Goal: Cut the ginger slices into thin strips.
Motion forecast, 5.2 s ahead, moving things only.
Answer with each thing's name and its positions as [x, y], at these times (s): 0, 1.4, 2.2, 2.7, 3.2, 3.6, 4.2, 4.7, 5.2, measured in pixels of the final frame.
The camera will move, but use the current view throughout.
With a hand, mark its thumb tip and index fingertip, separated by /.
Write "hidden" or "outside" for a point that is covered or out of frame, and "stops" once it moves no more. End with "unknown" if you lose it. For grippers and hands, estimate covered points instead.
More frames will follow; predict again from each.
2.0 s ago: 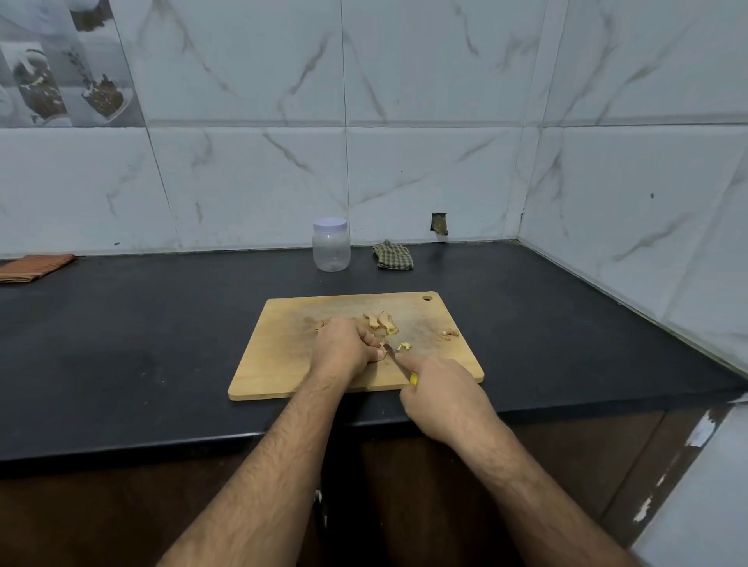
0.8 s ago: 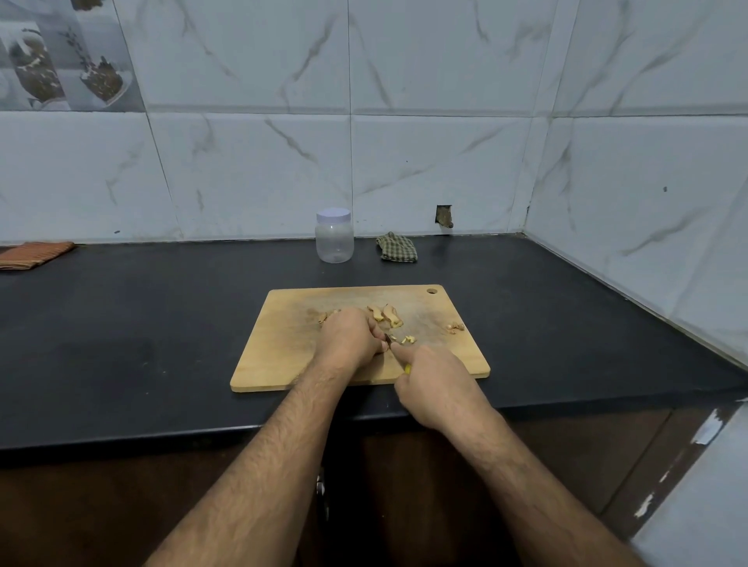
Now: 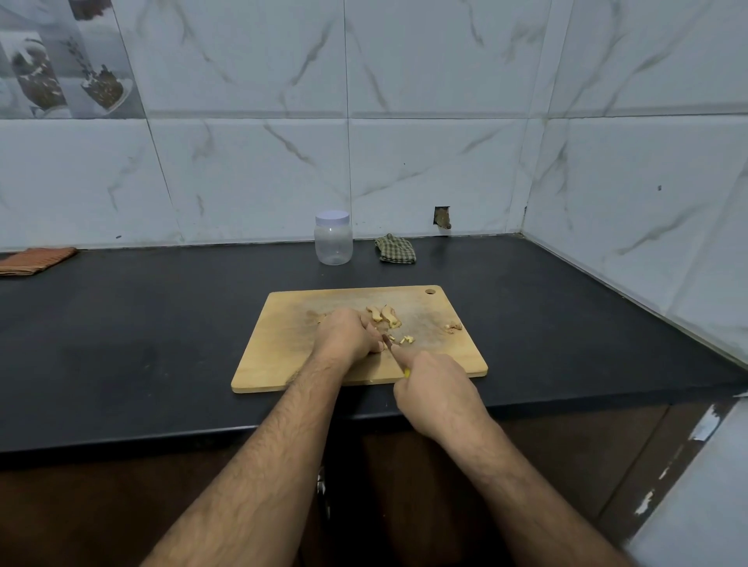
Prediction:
left hand: [377, 344]/[379, 343] [376, 342]/[377, 343] [368, 328]/[379, 326] [371, 334]/[373, 335] [379, 346]/[368, 344] [367, 345]/[368, 343] [366, 338]/[366, 342] [367, 338]/[363, 343] [375, 347]/[364, 343]
right hand: [408, 377]/[389, 335] [412, 378]/[396, 338] [411, 365]/[395, 334] [406, 365]/[392, 328] [416, 373]/[402, 372] [409, 378]/[387, 339] [402, 373]/[384, 335] [404, 385]/[379, 347] [404, 378]/[382, 336]

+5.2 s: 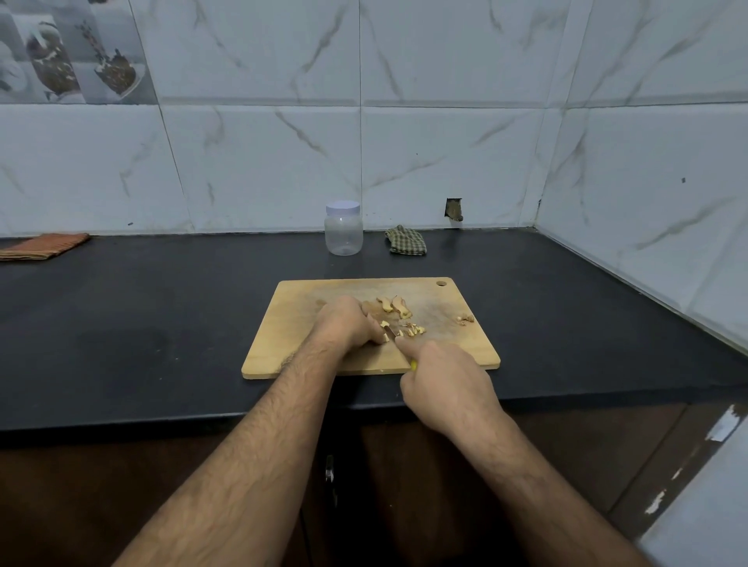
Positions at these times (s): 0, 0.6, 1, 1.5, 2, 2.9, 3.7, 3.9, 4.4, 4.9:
left hand: [385, 337]/[374, 333] [386, 339]/[373, 335] [387, 340]/[372, 335] [389, 341]/[374, 335] [379, 339]/[371, 338] [373, 321]/[387, 320] [385, 328]/[384, 327] [385, 328]/[384, 329] [387, 324]/[379, 324] [393, 333]/[381, 327]
right hand: [415, 369]/[393, 326] [423, 381]/[396, 343] [413, 371]/[389, 332] [413, 377]/[385, 338] [411, 370]/[391, 328] [407, 373]/[390, 335] [419, 359]/[398, 322] stops

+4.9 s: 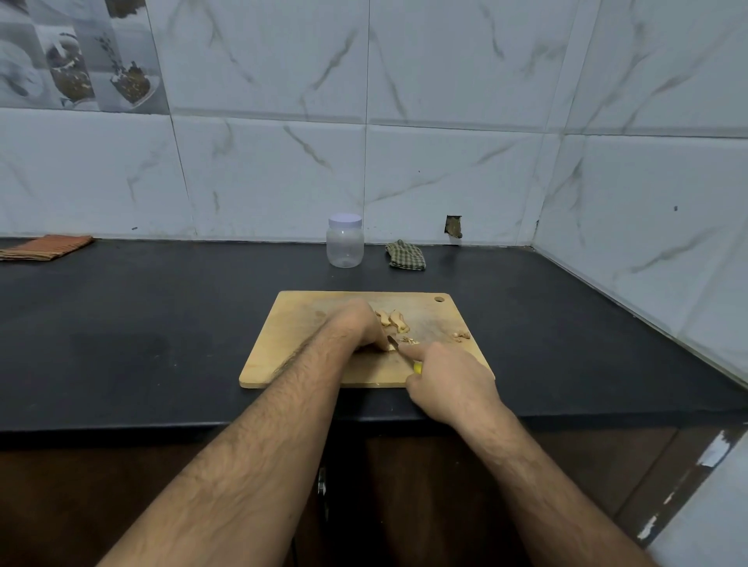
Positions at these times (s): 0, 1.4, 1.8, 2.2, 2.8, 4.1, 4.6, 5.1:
small ginger slice: [389, 346] [388, 347] [385, 346] [386, 347] [388, 345] [386, 346] [387, 344] [374, 337]
left hand: [390, 347]/[378, 340] [387, 346]/[371, 343] [387, 346]/[372, 343] [387, 347]/[372, 344] [382, 343]/[370, 341] [386, 341]/[373, 342] [386, 341]/[373, 342] [360, 333]/[363, 334]
right hand: [419, 373]/[395, 336] [418, 385]/[399, 343] [414, 379]/[394, 339] [420, 389]/[399, 348] [417, 383]/[398, 343] [408, 377]/[390, 336] [414, 381]/[396, 342] [404, 379]/[389, 338]

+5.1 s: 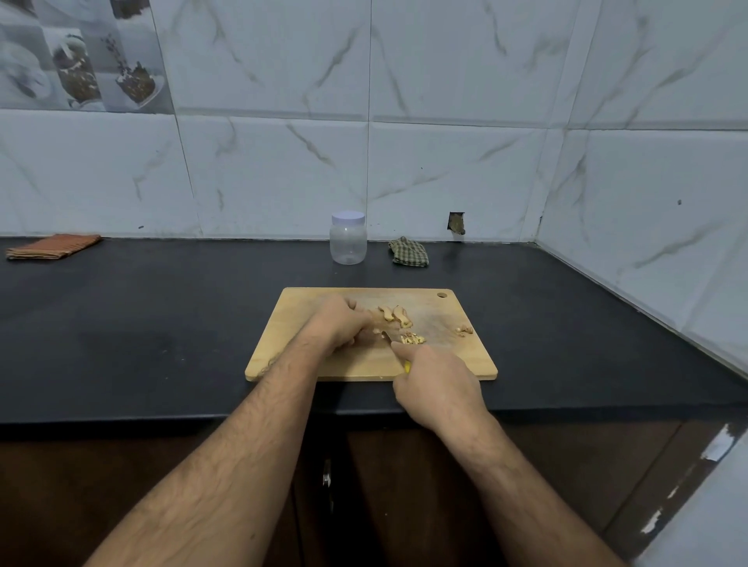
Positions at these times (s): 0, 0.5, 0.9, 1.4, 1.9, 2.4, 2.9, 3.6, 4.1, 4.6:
small knife with yellow handle: [403, 362] [411, 357] [401, 350] [395, 349] [405, 356] [397, 353] [392, 351] [389, 354] [397, 352] [409, 354]
left hand: [364, 328]/[366, 329] [365, 324]/[376, 329] [372, 331]/[377, 338] [374, 329]/[373, 333] [378, 333]/[364, 331] [383, 332]/[356, 333] [381, 332]/[357, 334] [370, 335]/[355, 340] [357, 325]/[354, 333] [363, 323]/[356, 332]
right hand: [407, 372]/[392, 332] [415, 365]/[400, 329] [403, 359]/[388, 326] [405, 360]/[381, 328] [410, 368]/[393, 330] [401, 363]/[381, 330] [398, 360]/[380, 332] [390, 364]/[379, 331] [400, 366]/[387, 339] [413, 367]/[401, 328]

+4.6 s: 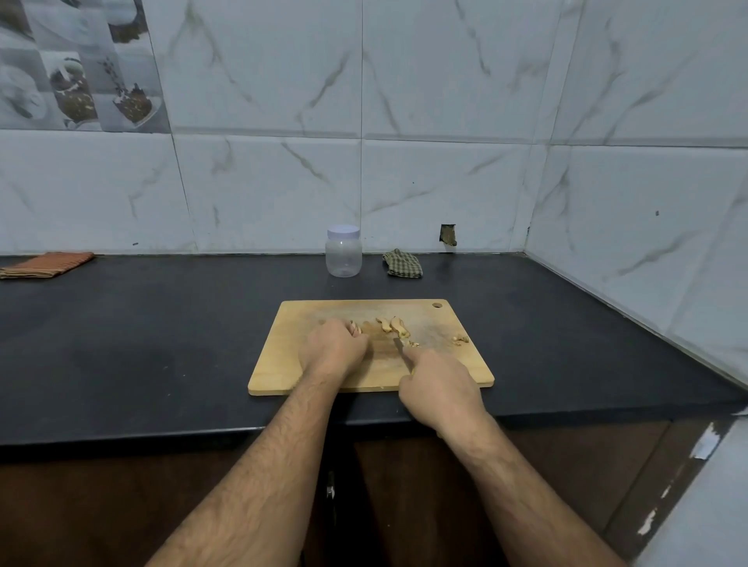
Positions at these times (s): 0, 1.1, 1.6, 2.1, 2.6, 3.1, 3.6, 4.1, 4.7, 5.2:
small knife with yellow handle: [409, 364] [419, 338] [411, 347] [405, 351] [402, 351] [398, 352] [395, 354] [408, 372] [400, 359] [398, 357]
long ginger slice: [385, 325] [386, 323] [385, 330] [385, 344] stops
left hand: [362, 334]/[356, 344] [381, 320]/[377, 331] [374, 329]/[376, 338] [380, 352]/[380, 351] [392, 358]/[388, 348] stops
right hand: [413, 376]/[400, 338] [428, 349]/[415, 337] [421, 358]/[406, 346] [417, 360]/[398, 336] [411, 358]/[391, 335] [402, 358]/[393, 345] [410, 369]/[392, 357] [421, 399]/[404, 371] [413, 373]/[395, 348] [408, 370]/[391, 351]

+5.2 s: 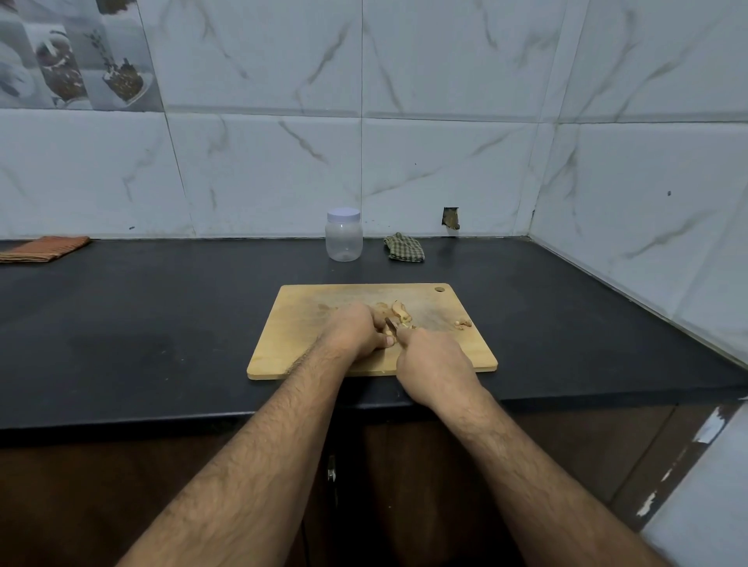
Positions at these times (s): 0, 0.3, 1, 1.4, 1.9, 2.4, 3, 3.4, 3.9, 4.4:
small knife with yellow handle: [400, 341] [398, 340] [406, 355] [408, 349] [406, 342] [400, 340] [396, 339] [407, 355] [406, 351] [403, 342]
left hand: [392, 340]/[387, 329] [392, 340]/[387, 328] [391, 338]/[385, 326] [392, 338]/[387, 323] [382, 327]/[379, 337] stops
right hand: [410, 354]/[393, 335] [409, 351]/[392, 343] [430, 387]/[401, 356] [424, 374]/[402, 341] [421, 356]/[402, 326] [412, 353]/[393, 329] [411, 348]/[392, 337] [429, 379]/[401, 352] [423, 369]/[401, 341] [418, 357]/[398, 330]

